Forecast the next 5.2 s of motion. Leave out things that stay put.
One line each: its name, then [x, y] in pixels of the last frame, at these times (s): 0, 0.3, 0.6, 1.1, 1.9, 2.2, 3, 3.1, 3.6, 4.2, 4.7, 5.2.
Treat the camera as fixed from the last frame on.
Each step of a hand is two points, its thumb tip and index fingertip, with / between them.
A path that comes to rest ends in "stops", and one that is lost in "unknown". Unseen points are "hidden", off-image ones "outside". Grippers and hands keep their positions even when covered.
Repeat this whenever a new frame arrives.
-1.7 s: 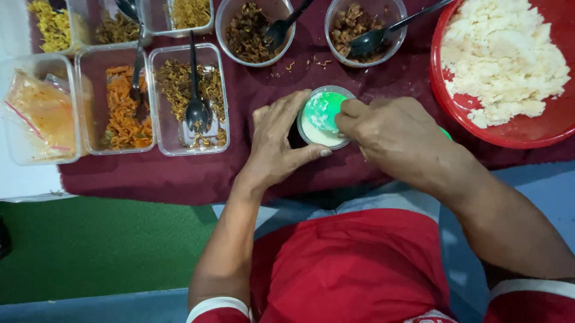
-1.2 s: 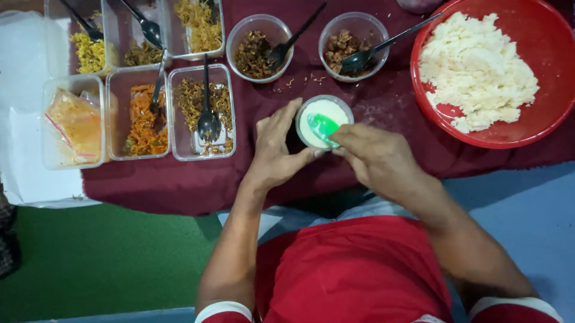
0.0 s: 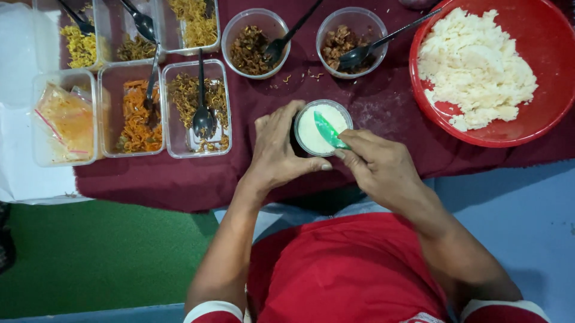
green plastic spoon: [332, 135] [330, 136] [335, 133] [334, 128] [328, 123] [326, 121] [326, 137] [329, 132] [328, 125] [324, 124] [328, 123] [332, 132]
right hand: [340, 149]/[332, 141] [339, 149]/[332, 142] [345, 151]/[339, 143] [338, 150]/[334, 141] [342, 145]/[339, 144] [344, 140]/[340, 139] [331, 156]/[327, 149] [334, 153]/[331, 146] [338, 150]/[332, 143] [340, 145]/[339, 147] [335, 139]/[328, 130] [335, 154]/[332, 143]

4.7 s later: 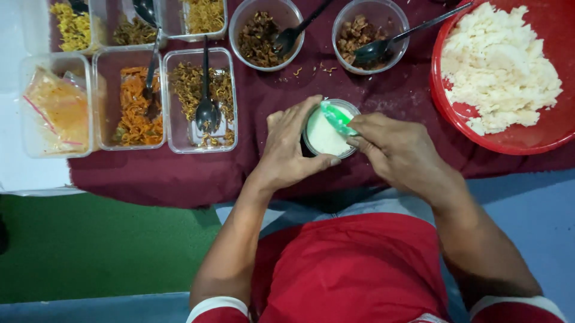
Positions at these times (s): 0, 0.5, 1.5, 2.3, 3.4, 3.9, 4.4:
right hand: [347, 139]/[340, 130] [347, 155]/[345, 143] [349, 147]/[346, 142] [348, 135]/[349, 136] [350, 146]/[345, 137] [352, 141]/[352, 142] [352, 131]/[350, 136]

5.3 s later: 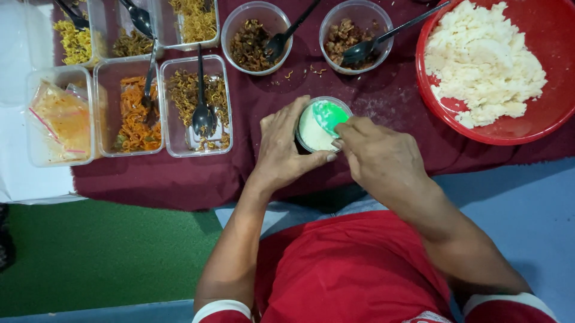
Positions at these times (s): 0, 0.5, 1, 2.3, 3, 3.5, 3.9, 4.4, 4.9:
left hand: [336, 161]/[308, 98] [333, 161]/[308, 100] [332, 158]/[309, 99] [337, 157]/[305, 95] [336, 155]/[309, 97] [333, 154]/[305, 95] [336, 160]/[297, 91] [336, 156]/[302, 97] [335, 156]/[303, 97]
right hand: [341, 142]/[337, 134] [342, 147]/[339, 141] [338, 126]/[345, 135] [343, 138]/[336, 128] [343, 133]/[342, 134] [338, 133]/[334, 127] [342, 145]/[335, 133] [337, 144]/[332, 134] [336, 143]/[333, 138]

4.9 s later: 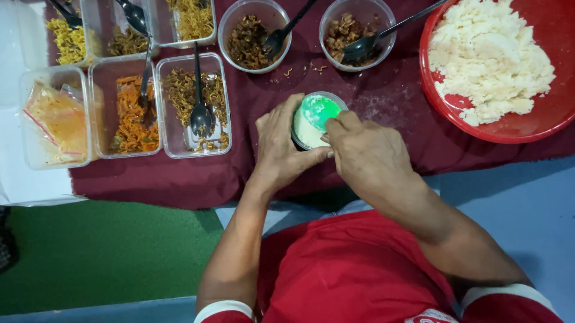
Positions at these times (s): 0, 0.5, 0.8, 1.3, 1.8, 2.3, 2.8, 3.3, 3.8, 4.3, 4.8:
green plastic spoon: [325, 114] [322, 113] [325, 113] [335, 121] [332, 117] [327, 113] [323, 112] [323, 111] [323, 129] [329, 119] [325, 114]
right hand: [337, 143]/[333, 137] [337, 132]/[340, 137] [332, 134]/[327, 130] [338, 143]/[336, 130] [340, 141]/[333, 134] [337, 144]/[333, 134] [340, 134]/[339, 138] [339, 128]/[339, 130] [329, 150]/[325, 142] [336, 141]/[332, 136] [335, 143]/[331, 134]

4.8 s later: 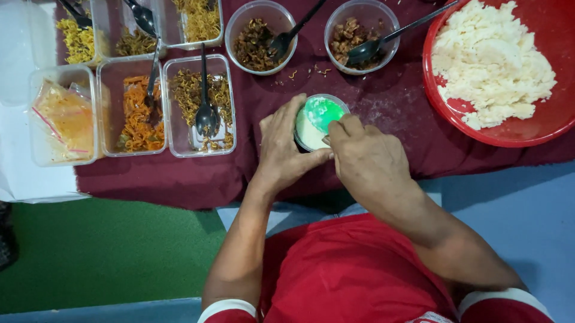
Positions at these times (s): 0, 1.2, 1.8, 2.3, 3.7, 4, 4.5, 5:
green plastic spoon: [329, 116] [330, 117] [344, 115] [331, 116] [342, 119] [336, 117] [332, 115] [328, 114]
right hand: [339, 145]/[335, 136] [336, 141]/[332, 135] [348, 136]/[343, 124] [340, 143]/[337, 136] [345, 141]/[344, 130] [341, 146]/[340, 134] [339, 143]/[340, 140] [346, 129]/[348, 134]

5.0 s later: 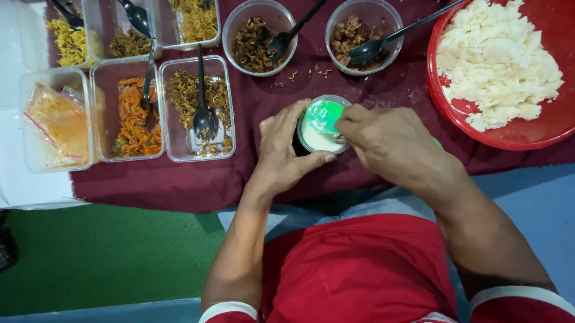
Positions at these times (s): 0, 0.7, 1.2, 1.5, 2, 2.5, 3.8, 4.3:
green plastic spoon: [330, 118] [330, 124] [343, 127] [336, 127] [330, 117] [326, 117] [338, 130] [330, 122]
right hand: [349, 133]/[350, 138] [336, 148]/[331, 140] [346, 151]/[343, 137] [344, 150]/[341, 145] [337, 143]/[342, 144] [341, 131]/[352, 140] [345, 152]/[340, 143] [343, 150]/[341, 147]

